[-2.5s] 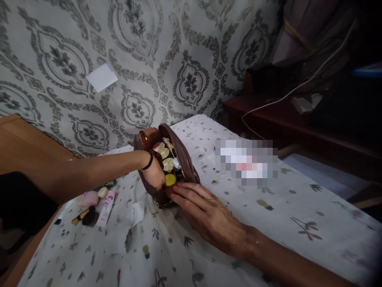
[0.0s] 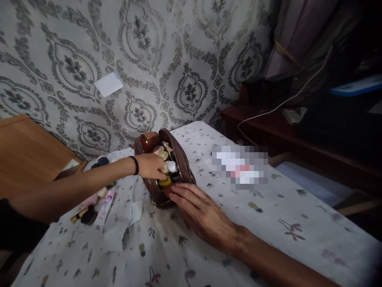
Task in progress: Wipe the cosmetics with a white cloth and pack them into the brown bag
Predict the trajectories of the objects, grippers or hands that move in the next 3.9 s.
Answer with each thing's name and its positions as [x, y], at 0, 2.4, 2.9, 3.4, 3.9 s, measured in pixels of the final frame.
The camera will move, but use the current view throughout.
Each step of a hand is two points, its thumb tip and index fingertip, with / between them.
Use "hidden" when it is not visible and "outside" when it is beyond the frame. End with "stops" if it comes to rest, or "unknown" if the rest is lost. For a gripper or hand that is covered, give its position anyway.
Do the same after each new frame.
left hand: [166, 179]/[154, 180] [108, 215]/[115, 212] [81, 205]/[83, 199] [72, 210]/[76, 205] [84, 208]/[89, 207]
right hand: [183, 206]/[166, 195] [157, 189]/[163, 184] [124, 248]/[130, 254] [114, 250]/[116, 257] [116, 251]/[119, 257]

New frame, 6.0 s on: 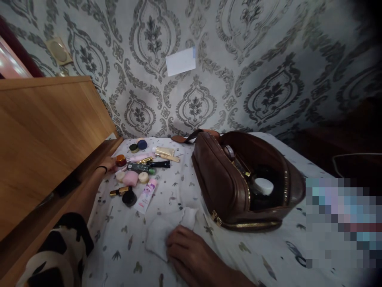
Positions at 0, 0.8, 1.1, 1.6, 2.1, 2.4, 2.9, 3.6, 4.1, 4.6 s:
pale green jar with dark lid: [134, 148] [134, 148] [127, 150] [152, 190] [188, 225] [192, 221] [190, 230] [188, 240] stops
white cloth: [164, 231] [164, 231] [164, 231] [164, 231] [164, 231] [163, 239] [161, 224] [174, 246] [181, 262] [180, 265]
left hand: [120, 154]/[119, 160] [136, 150]/[134, 144] [129, 149]/[125, 145] [151, 192]/[153, 178] [175, 223]/[177, 199] [170, 244]/[175, 218] [166, 219]/[160, 222] [175, 218]/[180, 218] [191, 255]/[186, 220] [193, 258]/[186, 221]
right hand: [171, 255]/[171, 270] [171, 254]/[173, 269] [171, 257]/[172, 271] [174, 240]/[169, 225] [197, 230]/[188, 218] [196, 233]/[190, 216] [184, 249]/[188, 224] [179, 262]/[185, 230] [189, 251]/[187, 225] [191, 248]/[184, 214]

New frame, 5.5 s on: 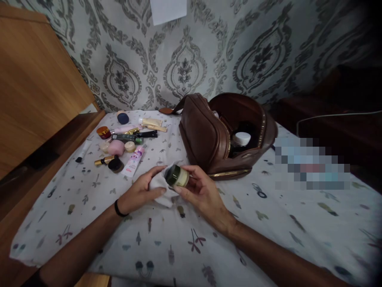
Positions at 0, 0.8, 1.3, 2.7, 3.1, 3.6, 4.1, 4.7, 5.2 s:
pale green jar with dark lid: [177, 177] [174, 189] [175, 181] [174, 188] [166, 192] [169, 185] [179, 181] [176, 189] [178, 185]
white cloth: [162, 188] [163, 200] [158, 193] [161, 197] [161, 211] [160, 214] [156, 211] [160, 201] [154, 213]
left hand: [168, 190]/[170, 168] [169, 184]/[169, 177] [165, 175]/[168, 176] [177, 203]/[171, 183] [180, 211]/[163, 189] [175, 197]/[164, 189] [171, 194]/[165, 193] [174, 194]/[176, 182] [180, 189]/[181, 187]
right hand: [174, 187]/[180, 171] [179, 197]/[165, 182] [170, 194]/[178, 175] [176, 179]/[167, 181] [173, 184]/[164, 187] [168, 197]/[176, 168] [178, 186]/[174, 170] [175, 198]/[179, 164] [172, 204]/[179, 166]

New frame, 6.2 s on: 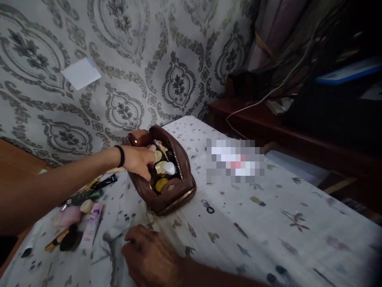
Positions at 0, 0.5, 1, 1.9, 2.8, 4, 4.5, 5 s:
left hand: [148, 177]/[147, 174] [146, 184]/[147, 177] [146, 180]/[149, 173] [151, 182]/[151, 172] [147, 178]/[152, 167] [150, 180]/[151, 175] [146, 181]/[146, 175] unknown
right hand: [127, 263]/[123, 254] [129, 261]/[125, 255] [126, 261]/[124, 253] [129, 258]/[128, 254] [130, 264]/[130, 258] [134, 255]/[138, 260] unknown

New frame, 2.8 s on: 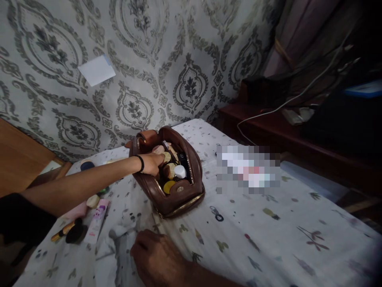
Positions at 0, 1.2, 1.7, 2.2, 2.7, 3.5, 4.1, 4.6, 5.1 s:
left hand: [156, 179]/[160, 168] [159, 181]/[160, 176] [154, 182]/[155, 176] unknown
right hand: [135, 265]/[134, 258] [138, 255]/[141, 260] unknown

